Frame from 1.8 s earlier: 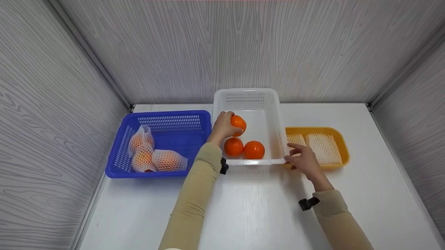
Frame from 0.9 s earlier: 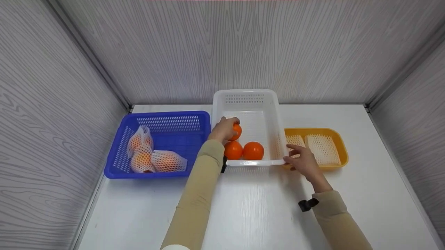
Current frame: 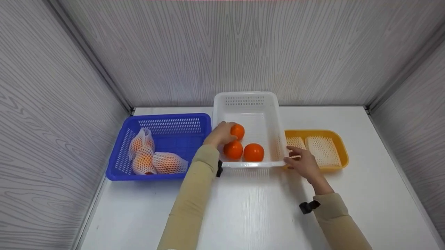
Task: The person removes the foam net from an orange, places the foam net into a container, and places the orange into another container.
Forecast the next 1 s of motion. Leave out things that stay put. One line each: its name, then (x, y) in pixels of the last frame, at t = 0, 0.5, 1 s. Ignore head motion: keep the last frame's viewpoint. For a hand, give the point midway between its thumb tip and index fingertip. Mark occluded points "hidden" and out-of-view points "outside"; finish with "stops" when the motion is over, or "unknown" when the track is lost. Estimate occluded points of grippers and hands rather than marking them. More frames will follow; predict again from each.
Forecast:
orange: (236, 132) (240, 118) (240, 118)
left hand: (235, 128) (225, 125) (205, 128)
right hand: (282, 149) (279, 147) (262, 153)

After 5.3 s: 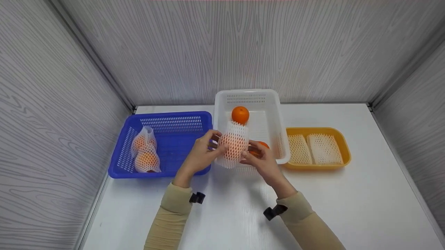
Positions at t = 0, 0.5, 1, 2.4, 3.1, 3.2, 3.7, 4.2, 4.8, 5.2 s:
orange: (233, 146) (248, 165) (253, 179) (253, 197) stops
white foam net: (234, 144) (248, 165) (253, 179) (252, 196) (252, 196) (252, 197) (253, 196) stops
left hand: (224, 137) (241, 163) (249, 177) (249, 190) (250, 188) stops
right hand: (240, 144) (252, 163) (256, 176) (254, 189) (252, 187) (252, 188) (255, 182) stops

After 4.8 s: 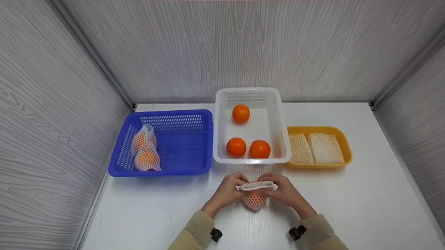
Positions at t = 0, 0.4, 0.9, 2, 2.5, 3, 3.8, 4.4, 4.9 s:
white foam net: (255, 194) (255, 193) (253, 191) (255, 184) (261, 177) (276, 163) (310, 140) (300, 143) (297, 144)
right hand: (255, 184) (255, 183) (254, 183) (255, 179) (260, 171) (275, 161) (312, 134) (298, 143) (298, 143)

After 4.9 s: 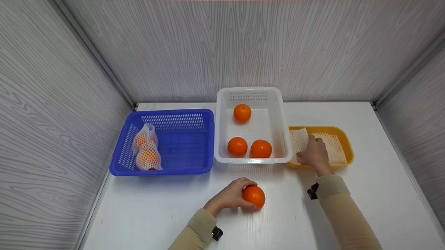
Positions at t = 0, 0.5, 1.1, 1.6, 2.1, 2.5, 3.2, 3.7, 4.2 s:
orange: (254, 197) (254, 197) (254, 198) (254, 189) (251, 161) (245, 143) (242, 128) (242, 127) (237, 127)
left hand: (254, 193) (254, 193) (254, 193) (255, 185) (252, 158) (247, 139) (241, 123) (241, 122) (238, 120)
right hand: (300, 143) (295, 143) (296, 136) (288, 142) (285, 146) stops

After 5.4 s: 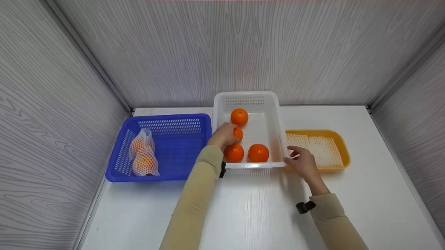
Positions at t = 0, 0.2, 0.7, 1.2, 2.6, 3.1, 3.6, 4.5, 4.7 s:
orange: (235, 135) (235, 134) (259, 123) stops
orange: (145, 165) (145, 165) (145, 165) (145, 165) (145, 164) (148, 164) (150, 164) (169, 146) (176, 142)
white foam net: (146, 166) (146, 166) (146, 166) (146, 166) (148, 165) (150, 165) (152, 164) (171, 148) (178, 144)
left hand: (235, 131) (234, 130) (226, 126) (205, 131) (139, 151) unknown
right hand: (283, 150) (283, 150) (277, 148) (255, 158) (204, 165) stops

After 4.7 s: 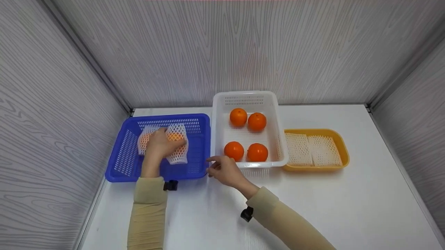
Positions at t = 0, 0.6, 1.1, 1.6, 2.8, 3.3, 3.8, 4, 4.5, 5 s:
orange: (175, 142) (201, 148) (220, 162) (242, 176) (248, 195) (249, 198) stops
white foam net: (177, 144) (202, 152) (221, 162) (242, 179) (248, 197) (250, 198) stops
left hand: (172, 131) (198, 138) (221, 155) (234, 170) (243, 187) (245, 189) (246, 188) (245, 186) (246, 190) (249, 189)
right hand: (203, 161) (219, 145) (229, 155) (247, 172) (248, 188) (251, 190) stops

